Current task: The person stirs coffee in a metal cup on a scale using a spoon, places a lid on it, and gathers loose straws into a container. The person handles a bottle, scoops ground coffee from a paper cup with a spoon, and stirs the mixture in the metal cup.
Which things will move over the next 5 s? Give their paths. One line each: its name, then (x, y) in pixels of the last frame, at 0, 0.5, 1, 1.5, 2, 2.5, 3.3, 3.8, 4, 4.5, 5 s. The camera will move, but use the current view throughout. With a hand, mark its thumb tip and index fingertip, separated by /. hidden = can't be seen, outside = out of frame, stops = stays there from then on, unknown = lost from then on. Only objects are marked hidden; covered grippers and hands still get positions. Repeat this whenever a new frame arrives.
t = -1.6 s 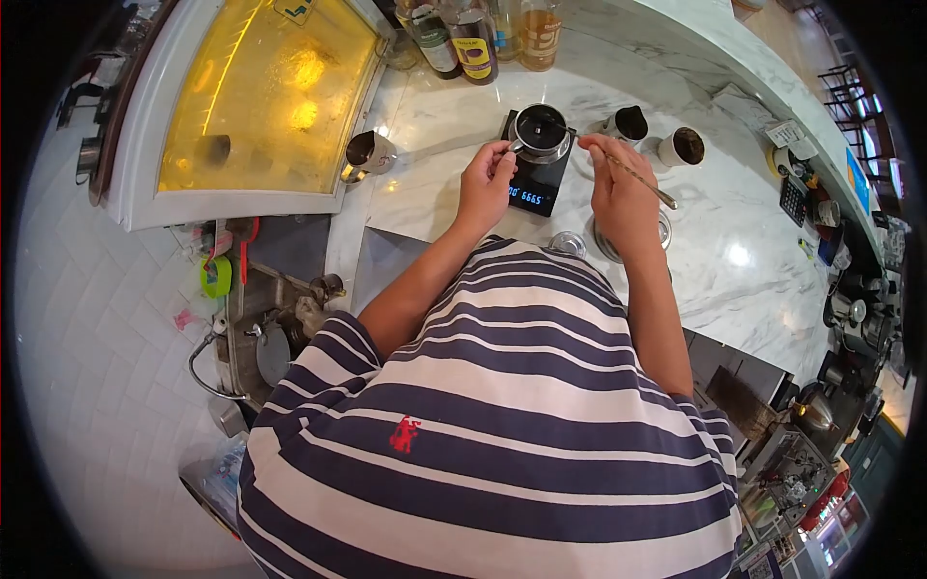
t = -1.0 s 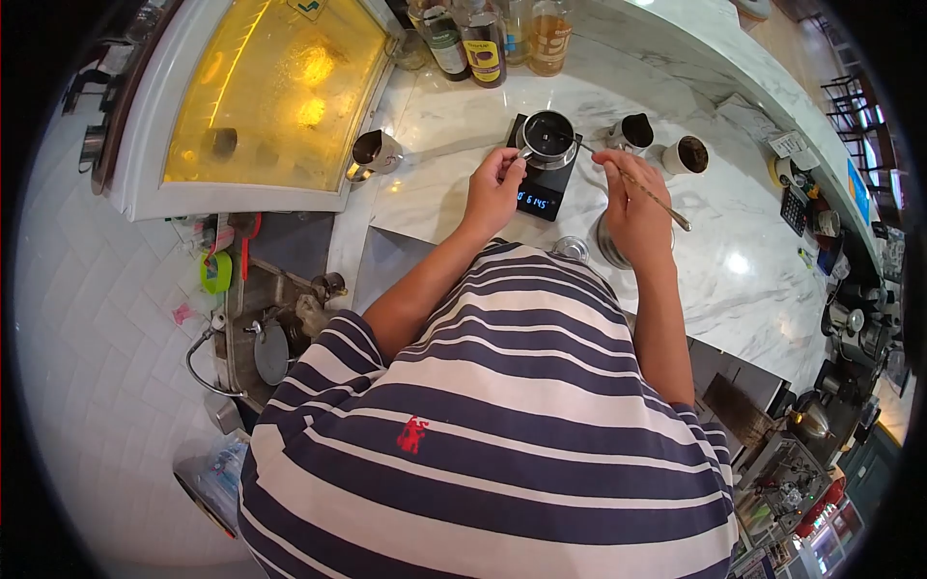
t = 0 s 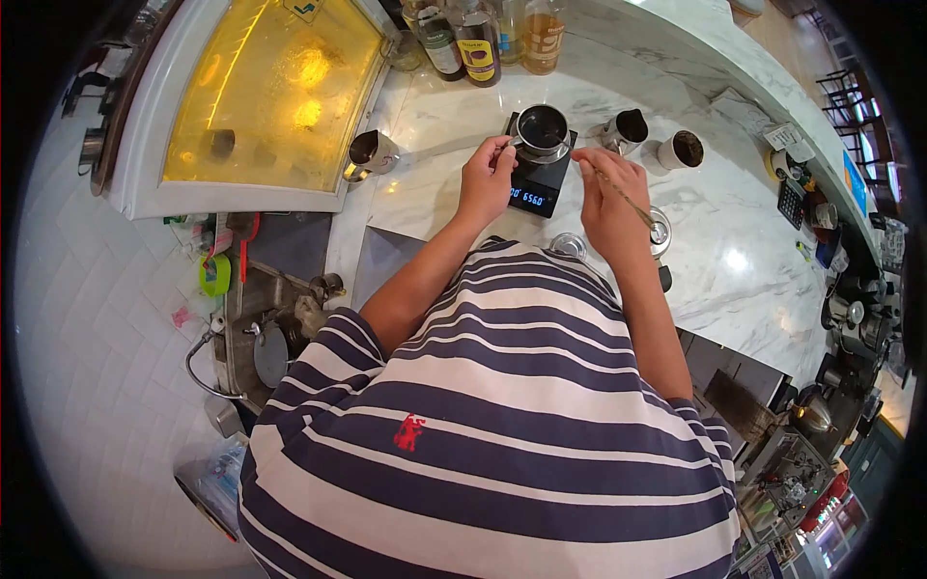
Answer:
left hand: (511, 149)/(512, 142) (515, 154)/(517, 149) (514, 154)/(523, 162) (516, 153)/(523, 165) (515, 153)/(523, 164) (516, 154)/(524, 163) (515, 156)/(524, 162) (515, 156)/(524, 162) (516, 157)/(524, 162) (518, 156)/(524, 158) (501, 151)/(506, 149)

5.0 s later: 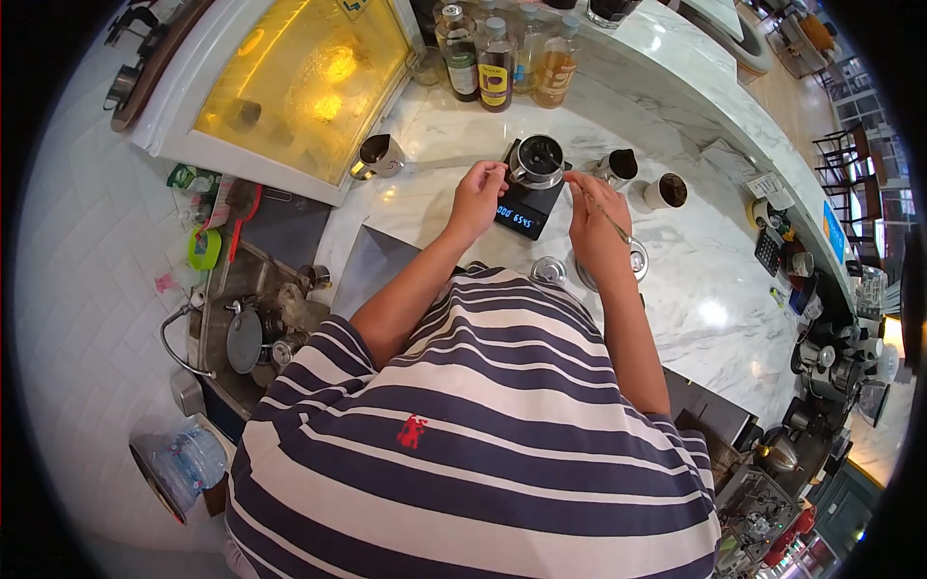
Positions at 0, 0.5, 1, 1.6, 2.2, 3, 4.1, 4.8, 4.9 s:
long twisted metal bar spoon: (587, 195) (587, 189) (577, 196) (610, 217) (691, 262) (756, 264) (743, 313) (571, 238) (536, 224)
white paper cup of ground coffee: (668, 191) (668, 191) (668, 191) (668, 191) (668, 191) (674, 192) (674, 254) (469, 183) (440, 176)
left hand: (502, 170)/(506, 169) (511, 175)/(516, 174) (517, 178)/(521, 181) (501, 187)/(502, 176) (536, 216)/(539, 183) (673, 215)/(681, 169) (684, 276)/(677, 208) (513, 207)/(433, 130) (486, 201)/(399, 126)
right hand: (574, 188)/(570, 180) (578, 185)/(577, 177) (568, 189)/(565, 182) (613, 212)/(601, 199) (714, 293)/(701, 270) (772, 282)/(761, 267) (766, 338)/(751, 321) (621, 263)/(593, 240) (583, 246)/(560, 225)

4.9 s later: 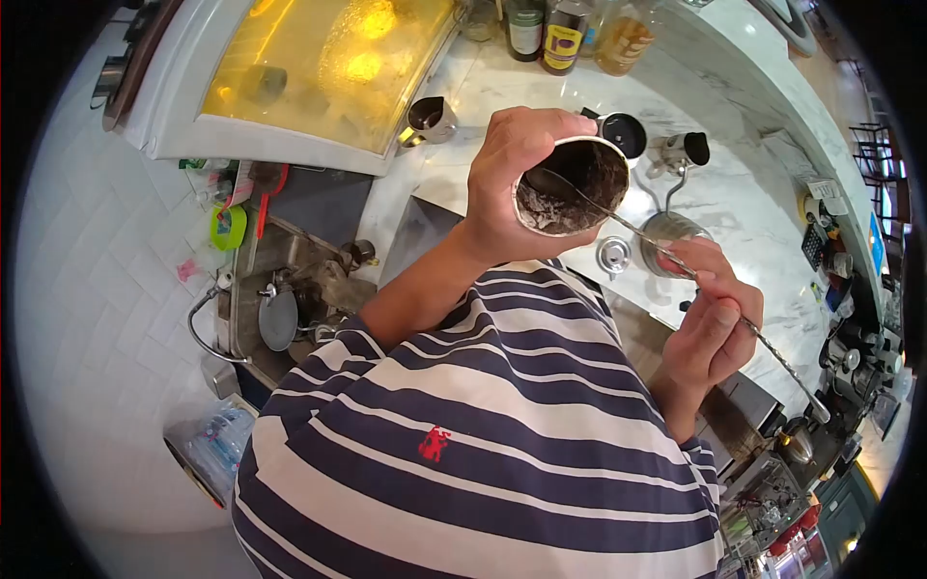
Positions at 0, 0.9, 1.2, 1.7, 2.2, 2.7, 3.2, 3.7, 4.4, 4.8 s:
long twisted metal bar spoon: (681, 265) (636, 212) (662, 195) (685, 191) (719, 203) (719, 196) (715, 193) (728, 206) (681, 201) (663, 197)
white paper cup of ground coffee: (569, 185) (502, 162) (517, 148) (563, 155) (573, 139) (556, 129) (539, 119) (550, 126) (548, 134) (540, 136)
left hand: (601, 208)/(545, 126) (550, 185)/(435, 94) (574, 185)/(470, 73) (590, 196)/(569, 88) (600, 179)/(571, 82) (589, 161)/(550, 76) (576, 149)/(529, 70) (578, 160)/(541, 75) (578, 171)/(520, 56) (569, 165)/(507, 62)
right hand: (729, 304)/(704, 270) (693, 232)/(643, 208) (710, 208)/(656, 190) (726, 196)/(691, 187) (760, 223)/(739, 209) (733, 200)/(716, 186) (727, 202)/(711, 186) (752, 225)/(734, 206) (714, 217)/(680, 192) (688, 211)/(662, 188)

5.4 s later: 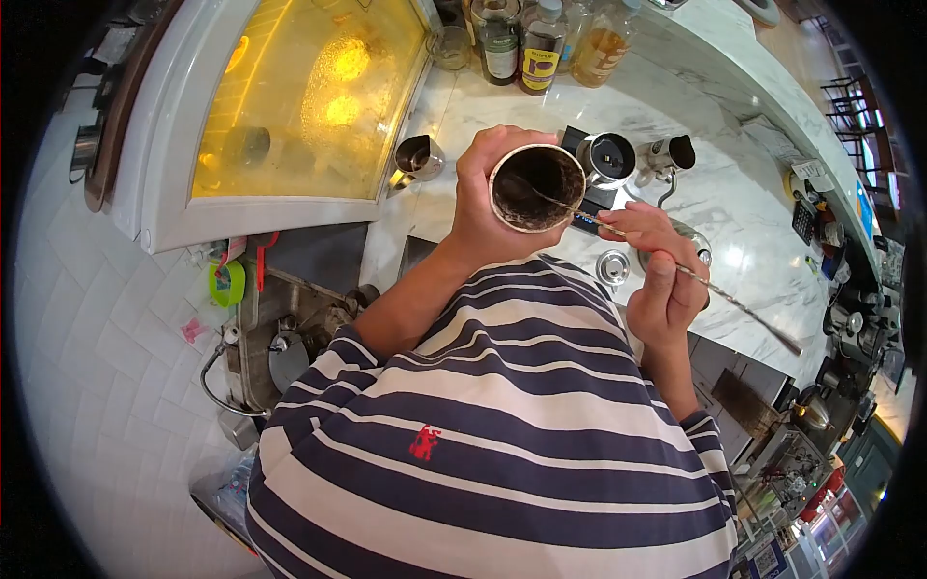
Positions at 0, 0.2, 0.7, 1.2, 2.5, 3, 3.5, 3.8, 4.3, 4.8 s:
long twisted metal bar spoon: (655, 252) (658, 251) (667, 223) (703, 211) (717, 216) (696, 245) (649, 256) (639, 273) (655, 332) (701, 371)
white paper cup of ground coffee: (536, 188) (537, 192) (558, 192) (555, 178) (542, 183) (558, 187) (522, 196) (514, 213) (543, 257) (607, 305)
left hand: (570, 214)/(502, 126) (571, 215)/(500, 127) (573, 215)/(541, 128) (564, 208)/(541, 125) (553, 210)/(531, 132) (575, 221)/(542, 122) (545, 223)/(503, 127) (544, 241)/(490, 144) (565, 275)/(522, 186) (613, 301)/(589, 242)
right hand: (658, 245)/(629, 237) (668, 248)/(635, 237) (700, 223)/(668, 218) (737, 224)/(715, 214) (738, 225)/(721, 206) (724, 253)/(695, 232) (677, 263)/(646, 245) (671, 288)/(640, 269) (670, 339)/(646, 313) (713, 368)/(689, 352)

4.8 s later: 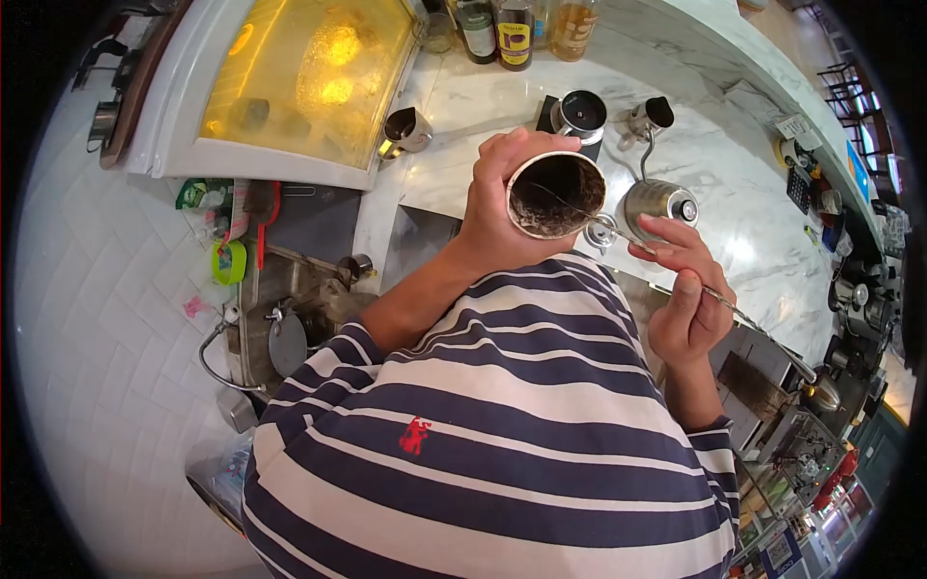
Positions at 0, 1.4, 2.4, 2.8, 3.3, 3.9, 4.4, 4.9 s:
long twisted metal bar spoon: (675, 268) (717, 182) (679, 134) (654, 137) (652, 145) (652, 158) (642, 159) (638, 147)
white paper cup of ground coffee: (555, 194) (628, 176) (497, 130) stops
left hand: (579, 219)/(520, 124) (629, 206)/(637, 127) (522, 143)/(478, 104) (525, 138)/(486, 99) (530, 146)/(483, 105) (568, 148)/(558, 117) (568, 147)/(547, 119) (559, 132)/(554, 132)
right hand: (687, 261)/(658, 249) (743, 174)/(716, 173) (684, 126)/(659, 121) (649, 132)/(634, 129) (642, 141)/(635, 133) (641, 152)/(638, 141) (628, 146)/(624, 136) (630, 136)/(621, 129)

